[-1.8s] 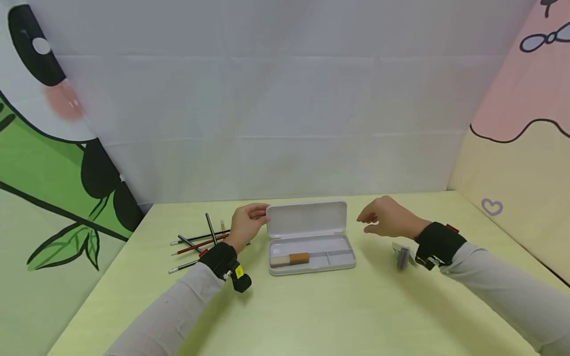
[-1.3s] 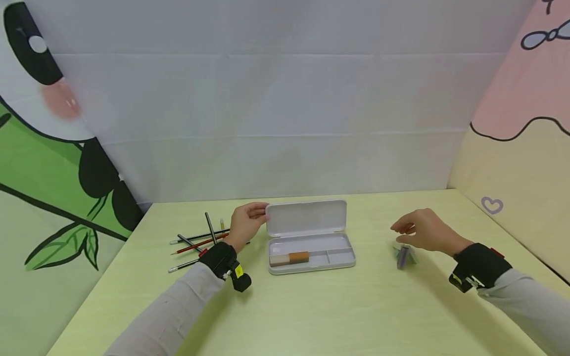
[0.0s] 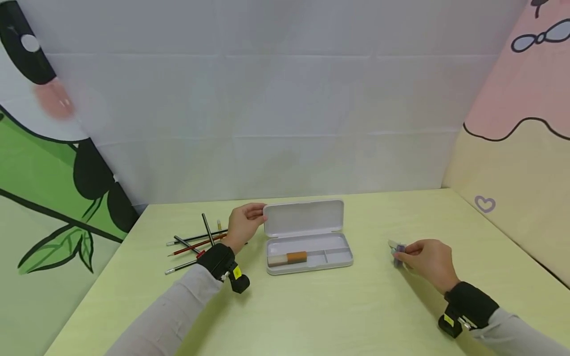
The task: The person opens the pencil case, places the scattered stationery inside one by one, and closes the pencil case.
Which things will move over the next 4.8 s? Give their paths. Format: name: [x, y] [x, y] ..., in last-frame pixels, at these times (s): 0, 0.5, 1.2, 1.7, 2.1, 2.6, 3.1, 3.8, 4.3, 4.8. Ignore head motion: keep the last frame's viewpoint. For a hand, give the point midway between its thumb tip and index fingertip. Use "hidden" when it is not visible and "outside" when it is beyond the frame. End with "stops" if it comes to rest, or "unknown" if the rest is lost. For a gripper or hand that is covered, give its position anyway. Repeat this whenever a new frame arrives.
purple eraser: [399, 255] [398, 245] [372, 218] [348, 215] [335, 220] [319, 233] [313, 245] [312, 251] stops
right hand: [391, 256] [390, 249] [364, 222] [340, 217] [327, 224] [312, 236] [307, 246] [306, 252] stops

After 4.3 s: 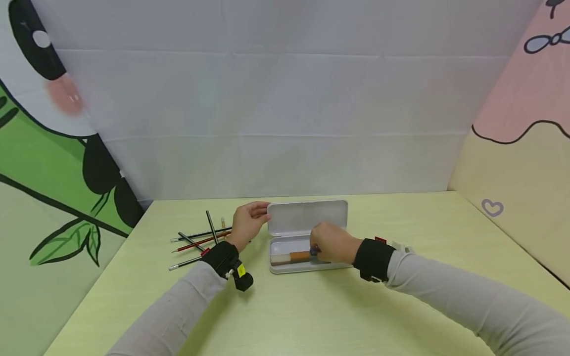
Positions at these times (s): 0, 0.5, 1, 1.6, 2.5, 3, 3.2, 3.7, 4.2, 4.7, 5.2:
pale green eraser: hidden [411, 256] [411, 256] [411, 256] [411, 256] [411, 256] [411, 256] [411, 255] [410, 254] [410, 249] [398, 228]
right hand: [309, 253] [309, 252] [309, 253] [314, 248] [375, 244] [396, 245] [400, 244] [402, 252] [403, 255] [404, 251] [392, 230]

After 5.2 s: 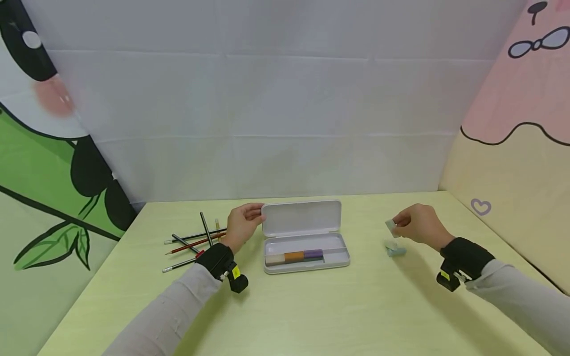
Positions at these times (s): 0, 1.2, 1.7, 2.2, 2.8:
pale green eraser: [392, 226] [335, 242] [330, 251] stops
right hand: [385, 229] [328, 241] [329, 248] [326, 249] [325, 251]

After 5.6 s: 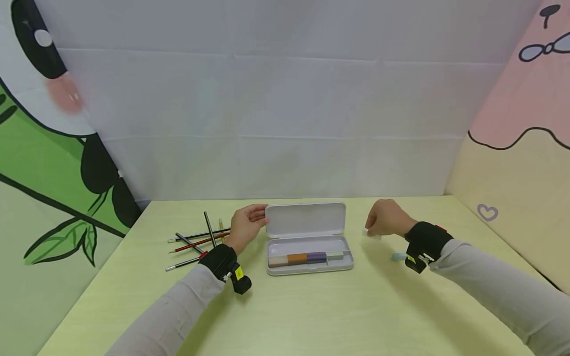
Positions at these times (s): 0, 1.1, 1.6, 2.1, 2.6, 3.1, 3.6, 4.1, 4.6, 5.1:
cream white eraser: [366, 231] [332, 256] [332, 258] [332, 259] [335, 262] stops
light blue eraser: [398, 257] [398, 257] [398, 257] [398, 257] [398, 257] [398, 257] [393, 257] [366, 254] [348, 257] [333, 263]
right hand: [361, 232] [324, 254] [322, 257] [322, 258] [348, 252] [392, 254] [382, 260] [358, 256] [341, 255] [325, 262]

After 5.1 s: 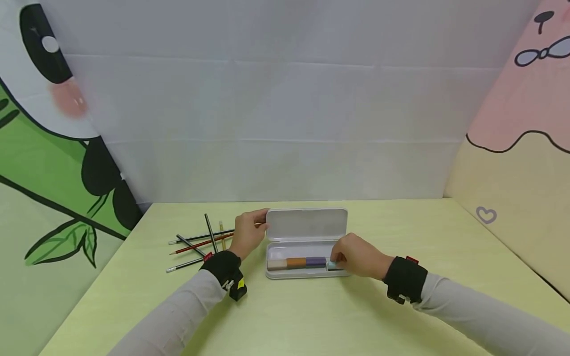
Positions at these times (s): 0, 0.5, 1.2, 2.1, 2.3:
right hand: [326, 264] [325, 265] [324, 266] [340, 206] [342, 209]

